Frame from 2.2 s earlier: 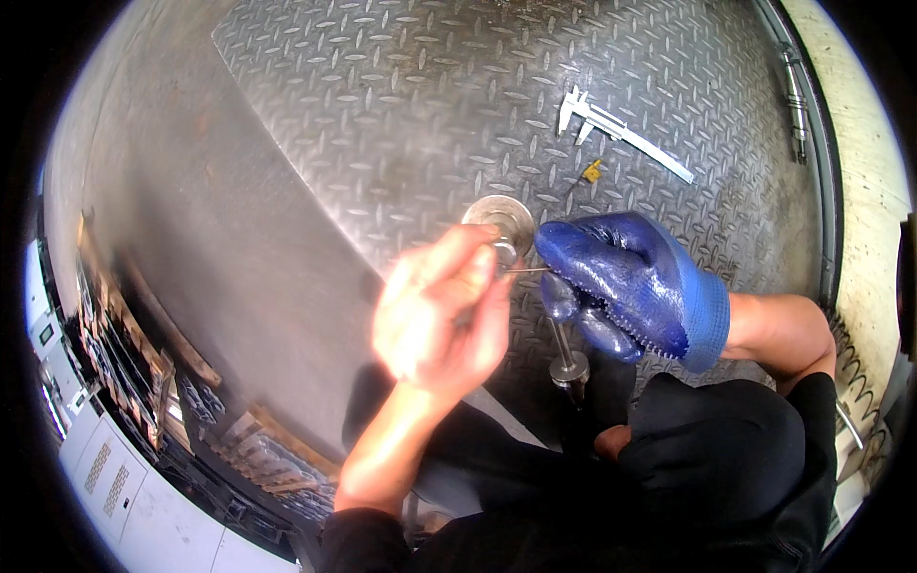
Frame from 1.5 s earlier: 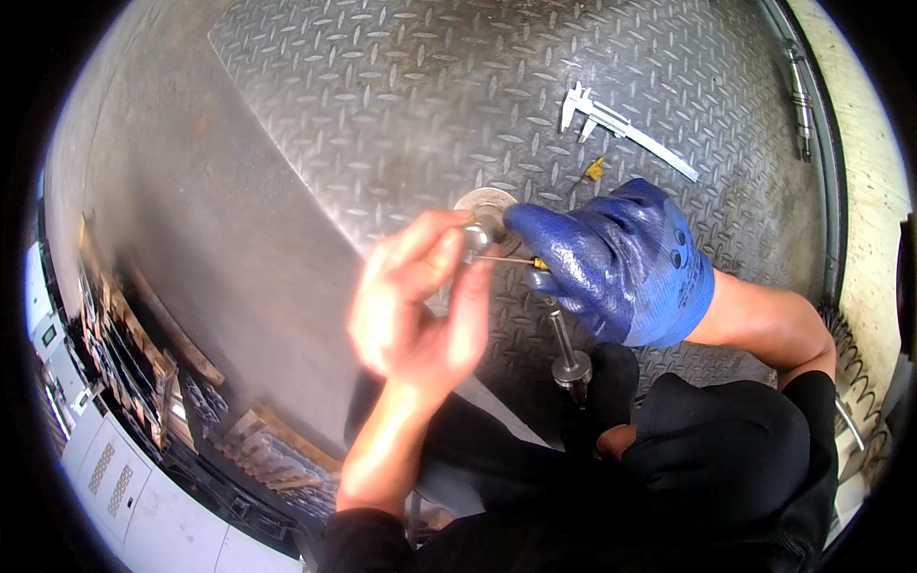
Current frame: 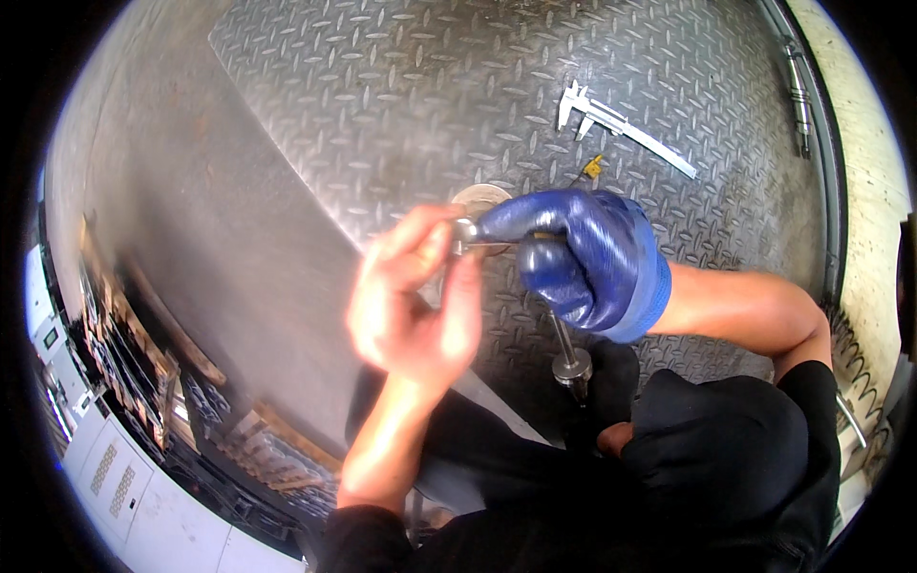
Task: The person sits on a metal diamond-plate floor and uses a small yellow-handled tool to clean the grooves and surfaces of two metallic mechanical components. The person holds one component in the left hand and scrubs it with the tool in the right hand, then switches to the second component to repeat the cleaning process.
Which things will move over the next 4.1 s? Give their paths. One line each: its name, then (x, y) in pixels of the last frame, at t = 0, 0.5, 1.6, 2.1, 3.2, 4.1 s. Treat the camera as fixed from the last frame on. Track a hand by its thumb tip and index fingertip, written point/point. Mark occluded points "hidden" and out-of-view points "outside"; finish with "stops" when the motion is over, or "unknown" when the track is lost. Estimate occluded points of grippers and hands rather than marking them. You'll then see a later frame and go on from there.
steel tool holder with flange and tapered shank: (477, 219) (479, 217) (468, 215) (452, 206) (467, 219) (478, 228)
small yellow-handled key: (539, 239) (531, 268) (516, 253) (518, 221) hidden (517, 232)
left hand: (463, 248)/(441, 234) (467, 247)/(438, 233) (445, 243)/(403, 226) (411, 223)/(383, 183) (436, 246)/(406, 201) (456, 252)/(426, 215)
right hand: (520, 285)/(491, 232) (521, 278)/(479, 229) (538, 276)/(512, 236) (527, 249)/(501, 201) (539, 247)/(493, 204) (529, 267)/(518, 223)

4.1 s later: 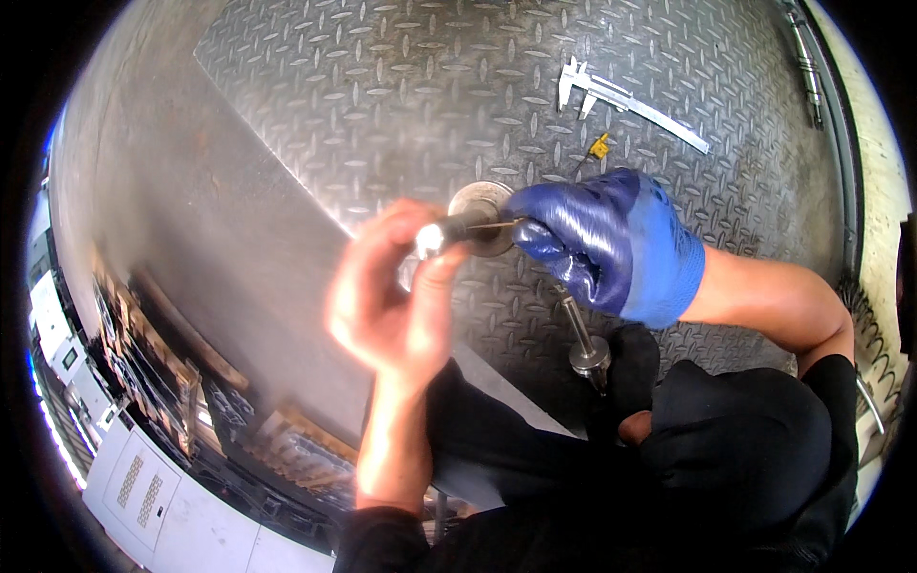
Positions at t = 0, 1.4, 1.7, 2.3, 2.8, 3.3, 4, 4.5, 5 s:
small yellow-handled key: (517, 222) (593, 148) (565, 193) (525, 227) (515, 224) (535, 190) (629, 195) hidden hidden
left hand: (454, 249)/(418, 213) (489, 249)/(449, 210) (442, 233)/(413, 193) (450, 238)/(417, 206) (439, 232)/(413, 204) (435, 232)/(409, 205) (422, 232)/(400, 206) (422, 230)/(401, 205) (430, 229)/(408, 207)
right hand: (533, 259)/(518, 213) (616, 165)/(583, 135) (577, 209)/(556, 176) (544, 246)/(515, 204) (540, 247)/(509, 199) (567, 224)/(533, 173) (618, 245)/(610, 215) (618, 201)/(602, 178) (610, 174)/(594, 150)

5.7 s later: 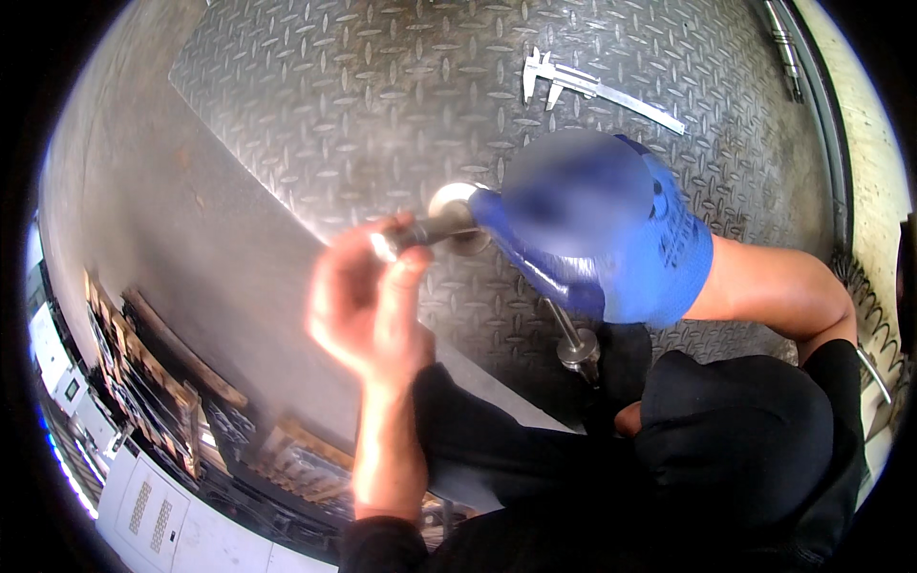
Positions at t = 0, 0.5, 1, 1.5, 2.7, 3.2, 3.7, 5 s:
steel tool holder with flange and tapered shank: (451, 219) (459, 226) (445, 239) (436, 223) (407, 209) (405, 210) (408, 214) (420, 211)
small yellow-handled key: (480, 229) (496, 229) (500, 250) (498, 227) (495, 204) (466, 216) (464, 238) (467, 198)
left hand: (414, 248)/(382, 222) (444, 261)/(401, 239) (454, 282)/(401, 261) (448, 256)/(426, 230) (399, 232)/(365, 198) (401, 230)/(366, 206) (416, 234)/(370, 210) (446, 229)/(416, 203)
right hand: (535, 241)/(490, 206) (533, 255)/(502, 219) (544, 271)/(499, 221) (540, 250)/(493, 202) (513, 232)/(482, 194) (494, 253)/(458, 201) (506, 267)/(466, 223) (491, 207)/(467, 179)

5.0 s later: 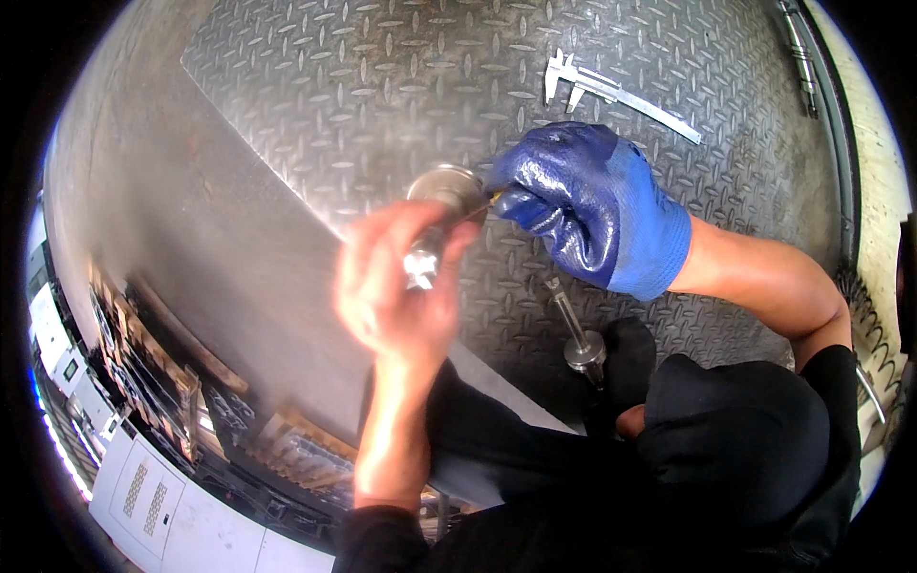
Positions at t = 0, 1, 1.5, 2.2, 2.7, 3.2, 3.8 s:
steel tool holder with flange and tapered shank: (443, 206) (431, 196) (521, 237) (524, 237) (402, 239) (342, 275) (260, 476)
small yellow-handled key: (494, 198) (560, 183) (578, 179) (578, 179) (578, 179) hidden hidden
left hand: (467, 225)/(439, 199) (438, 208)/(408, 180) (509, 248)/(519, 209) (514, 246)/(520, 210) (395, 235)/(384, 210) (299, 251)/(320, 234) (254, 473)/(258, 462)
right hand: (515, 207)/(493, 177) (576, 188)/(564, 149) (561, 269)/(545, 198) (575, 261)/(556, 198) (591, 285)/(605, 269) (427, 262)/(418, 230) (183, 517)/(186, 498)

